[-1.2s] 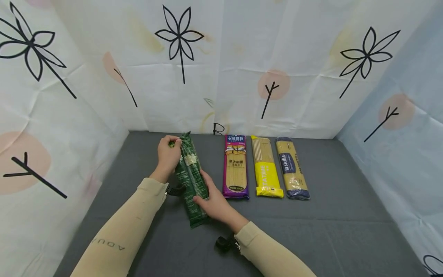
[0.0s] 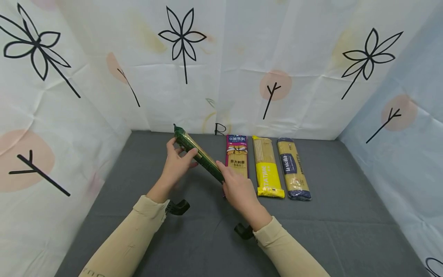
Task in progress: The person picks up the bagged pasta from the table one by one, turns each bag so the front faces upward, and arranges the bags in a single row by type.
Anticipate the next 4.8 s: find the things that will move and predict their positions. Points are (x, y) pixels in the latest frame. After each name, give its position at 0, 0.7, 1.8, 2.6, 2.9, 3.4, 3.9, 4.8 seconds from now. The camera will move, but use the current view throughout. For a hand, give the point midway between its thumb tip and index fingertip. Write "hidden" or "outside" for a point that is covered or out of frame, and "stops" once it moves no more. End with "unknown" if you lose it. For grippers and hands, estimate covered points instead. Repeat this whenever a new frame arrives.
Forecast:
green Olivoila spaghetti bag: (203, 158) (200, 158) (199, 160) (200, 172) (203, 178) (204, 172) (200, 167) (201, 168)
left hand: (184, 142) (179, 145) (178, 138) (184, 144) (198, 159) (199, 160) (193, 158) (192, 165)
right hand: (218, 174) (215, 176) (215, 180) (212, 181) (212, 182) (208, 176) (204, 175) (203, 179)

